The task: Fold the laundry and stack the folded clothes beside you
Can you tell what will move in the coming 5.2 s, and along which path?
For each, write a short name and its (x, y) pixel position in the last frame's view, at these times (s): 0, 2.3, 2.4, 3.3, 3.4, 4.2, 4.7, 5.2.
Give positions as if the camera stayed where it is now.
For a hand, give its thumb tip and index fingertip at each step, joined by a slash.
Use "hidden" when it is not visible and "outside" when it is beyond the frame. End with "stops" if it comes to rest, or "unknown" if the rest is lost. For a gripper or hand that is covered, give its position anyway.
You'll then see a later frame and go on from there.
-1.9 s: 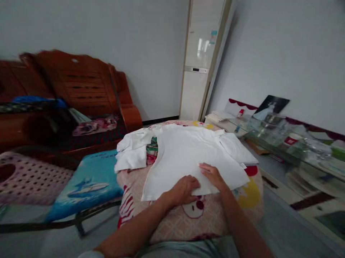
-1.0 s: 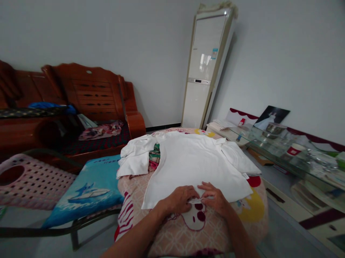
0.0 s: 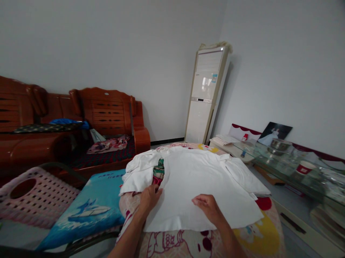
white T-shirt: (197, 183) (210, 183) (210, 183) (209, 182) (209, 182) (210, 180) (211, 180) (208, 185)
left hand: (160, 188)/(158, 192) (184, 163)/(190, 158) (181, 164)/(186, 160) (190, 164)/(189, 164) (190, 164)/(190, 161) (185, 183)/(186, 175) stops
right hand: (195, 201)/(192, 204) (201, 206)/(197, 196) (201, 206)/(196, 197) (201, 207)/(196, 198) (201, 207)/(196, 198) (195, 208)/(191, 202) (186, 216)/(184, 211) (244, 191)/(242, 187)

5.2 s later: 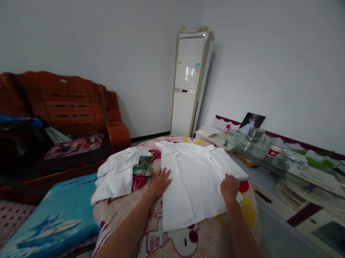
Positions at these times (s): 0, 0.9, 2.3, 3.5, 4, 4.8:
white T-shirt: (194, 178) (187, 178) (181, 171) (181, 172) (181, 172) (182, 175)
left hand: (169, 180)/(170, 171) (181, 181)/(184, 175) (203, 211)/(208, 204) (205, 212)/(202, 214) (204, 211)/(202, 217) (198, 199)/(198, 202)
right hand: (226, 179)/(225, 176) (202, 191)/(199, 193) (184, 156)/(182, 155) (193, 154)/(192, 155) (196, 153)/(194, 154) (188, 168)/(187, 164)

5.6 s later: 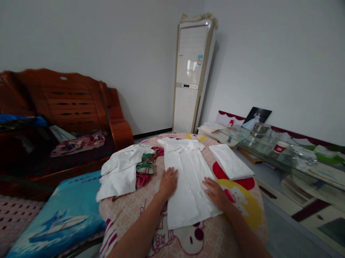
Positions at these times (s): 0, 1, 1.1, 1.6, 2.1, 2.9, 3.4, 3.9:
white T-shirt: (188, 176) (188, 174) (188, 173) (187, 160) (185, 160) (185, 159) (185, 167) (187, 178)
left hand: (175, 178)/(177, 171) (185, 222)/(196, 208) (180, 218)/(191, 207) (170, 162)/(175, 159) (172, 182)/(176, 168) (173, 184)/(179, 174) (167, 190)/(180, 187) (176, 206)/(182, 201)
right hand: (206, 190)/(202, 182) (215, 211)/(204, 201) (218, 207)/(208, 201) (205, 156)/(201, 156) (206, 179)/(198, 171) (204, 178)/(198, 173) (207, 185)/(204, 186) (210, 197)/(207, 201)

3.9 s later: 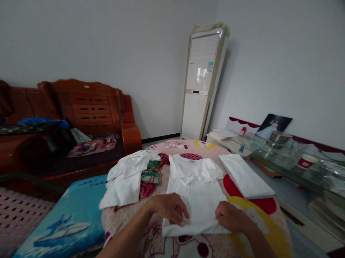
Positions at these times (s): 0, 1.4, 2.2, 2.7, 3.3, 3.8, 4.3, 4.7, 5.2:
left hand: (182, 226)/(188, 220) (200, 183)/(203, 176) (196, 173)/(198, 169) (178, 157)/(178, 155) (176, 153)/(178, 149) (168, 159)/(170, 160) (168, 159)/(169, 156) (167, 158)/(170, 157) (169, 159)/(172, 156)
right hand: (222, 218)/(218, 222) (223, 165)/(220, 165) (209, 159)/(207, 158) (209, 160)/(207, 160) (203, 161)/(200, 158) (183, 177)/(182, 165) (188, 167)/(184, 166) (197, 169)/(197, 172) (198, 170)/(197, 171)

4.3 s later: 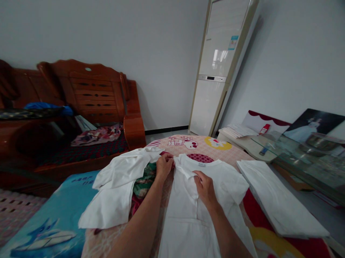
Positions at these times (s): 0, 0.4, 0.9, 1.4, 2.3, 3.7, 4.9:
left hand: (172, 160)/(173, 157) (172, 159)/(175, 158) (174, 160)/(178, 157) (179, 163)/(182, 158) (178, 165)/(182, 158) (201, 197)/(206, 195) (176, 161)/(174, 162)
right hand: (197, 176)/(191, 173) (208, 177)/(208, 181) (210, 179)/(207, 179) (211, 183)/(209, 184) (212, 174)/(211, 178) (213, 170)/(211, 174) (213, 172)/(211, 170)

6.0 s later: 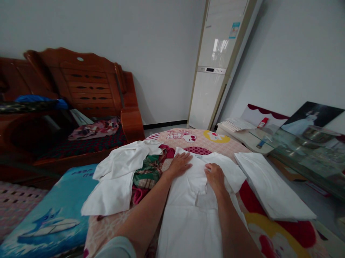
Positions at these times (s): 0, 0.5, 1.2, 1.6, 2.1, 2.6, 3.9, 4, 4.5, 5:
left hand: (190, 165)/(193, 157) (173, 153)/(174, 153) (175, 156)/(174, 156) (174, 156)/(174, 156) (175, 157)/(173, 156) (173, 156)/(172, 156) (194, 172)/(201, 169) (195, 172)/(202, 170) (200, 176)/(206, 170) (197, 169)/(201, 166)

